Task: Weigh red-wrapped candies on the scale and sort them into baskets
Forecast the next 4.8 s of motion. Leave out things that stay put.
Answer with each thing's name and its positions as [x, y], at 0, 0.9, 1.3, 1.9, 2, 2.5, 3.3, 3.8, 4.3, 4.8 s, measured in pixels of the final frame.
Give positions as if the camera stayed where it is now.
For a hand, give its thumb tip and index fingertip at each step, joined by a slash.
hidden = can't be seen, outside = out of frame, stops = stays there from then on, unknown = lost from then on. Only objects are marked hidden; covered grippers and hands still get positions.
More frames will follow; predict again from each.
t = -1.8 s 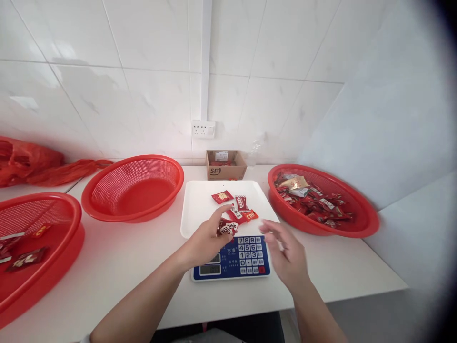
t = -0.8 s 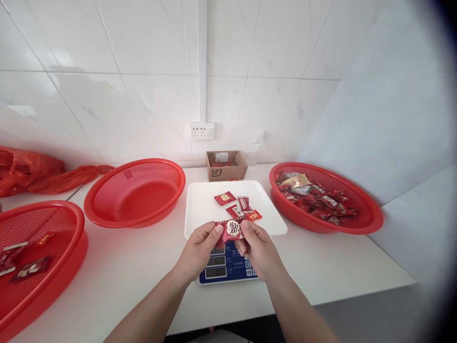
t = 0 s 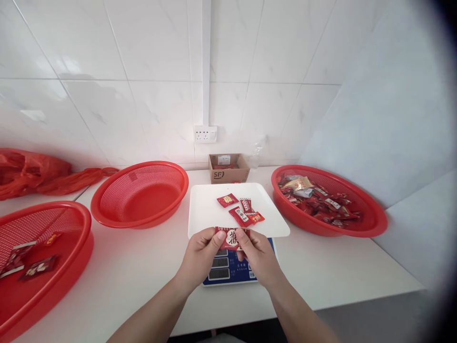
red candy with round white emblem: [230, 238] [173, 218] [156, 211] stops
long red candy with white label: [240, 216] [239, 217] [238, 222] [235, 228] [233, 226] [225, 222] [149, 202] stops
small orange-red candy: [256, 217] [256, 217] [256, 217] [256, 217] [256, 217] [256, 217] [239, 219] [237, 218] [233, 223] [198, 204]
left hand: [226, 229]/[224, 252] [191, 203]/[188, 205] [230, 216]/[225, 229] [222, 215]/[221, 234] [221, 215]/[222, 233] [207, 207]/[209, 225] [235, 220]/[231, 221] [234, 213]/[233, 223] [236, 215]/[234, 232] [200, 203]/[198, 209]
right hand: [237, 228]/[238, 250] [241, 222]/[237, 215] [241, 228]/[235, 217] [242, 222]/[242, 238] [241, 222]/[241, 239] [244, 221]/[243, 235] [244, 219]/[239, 217] [241, 214]/[238, 219] [237, 217]/[236, 236] [247, 213]/[240, 214]

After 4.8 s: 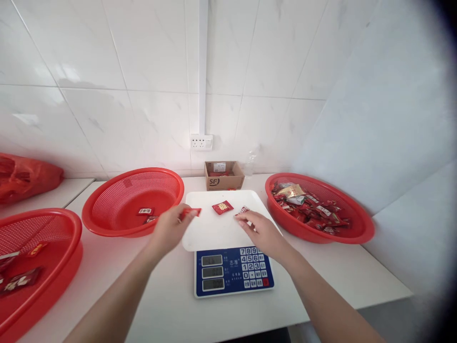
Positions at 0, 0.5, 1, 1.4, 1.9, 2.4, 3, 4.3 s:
dark red candy with white lettering: [243, 212] [240, 218] [232, 227] [234, 241] [233, 241] [209, 224] [153, 200] [162, 203]
red candy with gold label: [222, 207] [222, 207] [222, 207] [222, 207] [222, 207] [222, 207] [219, 208] [233, 246]
left hand: [195, 211]/[193, 217] [200, 215]/[201, 211] [228, 225]/[229, 236] [230, 232]/[224, 252] [226, 231]/[218, 251] [196, 220]/[193, 237] [155, 196]/[149, 208] [229, 229]/[227, 239]
right hand: [241, 221]/[235, 222] [247, 218]/[234, 214] [239, 227]/[235, 222] [239, 227]/[241, 247] [238, 229]/[239, 248] [236, 221]/[239, 240] [218, 216]/[219, 209] [236, 238]/[241, 255]

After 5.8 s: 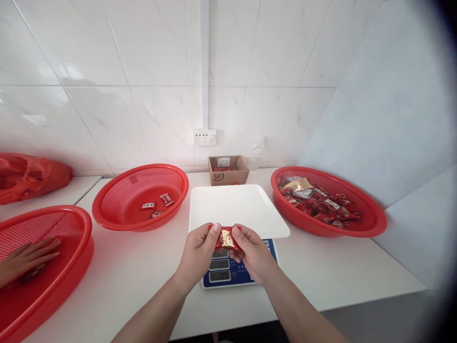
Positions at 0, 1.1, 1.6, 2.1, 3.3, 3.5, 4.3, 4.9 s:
orange-red candy with pale lettering: hidden hidden hidden hidden [250, 202] [231, 219] stops
red candy with dark center: hidden hidden hidden hidden [263, 198] [256, 198] [235, 202] [235, 202]
left hand: [220, 224]/[219, 245] [161, 199]/[152, 190] [178, 241]/[178, 245] [184, 242]/[183, 245] [185, 242]/[185, 248] stops
right hand: [232, 226]/[230, 243] [277, 221]/[271, 234] [297, 203]/[295, 200] [293, 202]/[291, 205] [255, 205]/[248, 198] [253, 205]/[245, 197] [246, 220]/[246, 216] [229, 223]/[223, 214]

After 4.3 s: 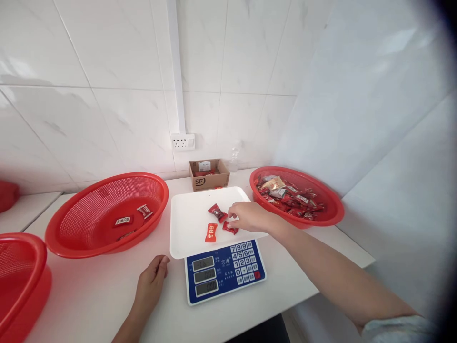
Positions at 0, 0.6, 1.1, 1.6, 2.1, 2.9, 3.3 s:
large red patterned candy packet: hidden hidden [243, 210] [234, 213] [217, 226] [219, 230] [222, 262]
left hand: [167, 259]/[169, 265] [168, 258]/[169, 265] [169, 258]/[169, 265] [166, 257]/[166, 264] [215, 234]/[212, 234] [207, 222]/[207, 241] [210, 249]/[204, 269]
right hand: [229, 225]/[229, 220] [213, 231]/[207, 221] [236, 203]/[231, 193] [225, 197]/[233, 203] [219, 197]/[219, 207] [230, 218]/[232, 237] [221, 262]/[229, 270]

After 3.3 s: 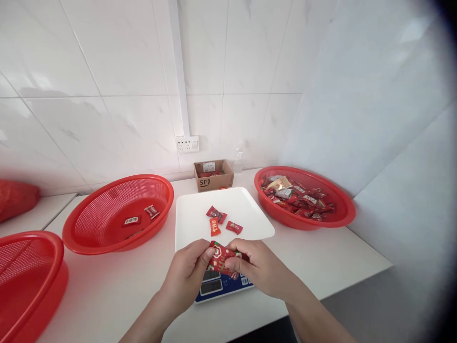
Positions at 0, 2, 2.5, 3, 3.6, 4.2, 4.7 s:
small crimson candy: [234, 227] [235, 221] [223, 230] [225, 239] [222, 242] hidden hidden
large red patterned candy packet: [223, 259] [231, 211] stops
right hand: [223, 260]/[231, 268] [233, 221]/[225, 208] [226, 225]/[229, 231] [227, 227]/[233, 242] [227, 230]/[234, 244] [220, 231]/[217, 224] [217, 222]/[213, 226]

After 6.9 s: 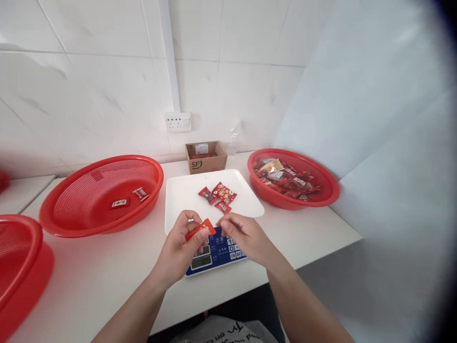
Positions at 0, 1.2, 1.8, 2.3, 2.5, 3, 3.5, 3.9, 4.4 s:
orange-red candy with pale lettering: [201, 230] [206, 219] [204, 219] [205, 218] [204, 214] [203, 217] [198, 215] stops
left hand: [207, 226]/[198, 224] [213, 220]/[208, 222] [211, 219]/[211, 222] [217, 218]/[203, 230] [216, 215]/[209, 222] [202, 209]/[201, 197] [202, 221]/[204, 209] [163, 236]/[164, 230] [152, 236]/[153, 235]
right hand: [222, 220]/[221, 231] [215, 214]/[217, 224] [213, 215]/[216, 225] [214, 214]/[219, 226] [215, 210]/[218, 220] [220, 203]/[217, 202] [277, 183]/[273, 181] [271, 190]/[274, 193] [275, 190]/[275, 188]

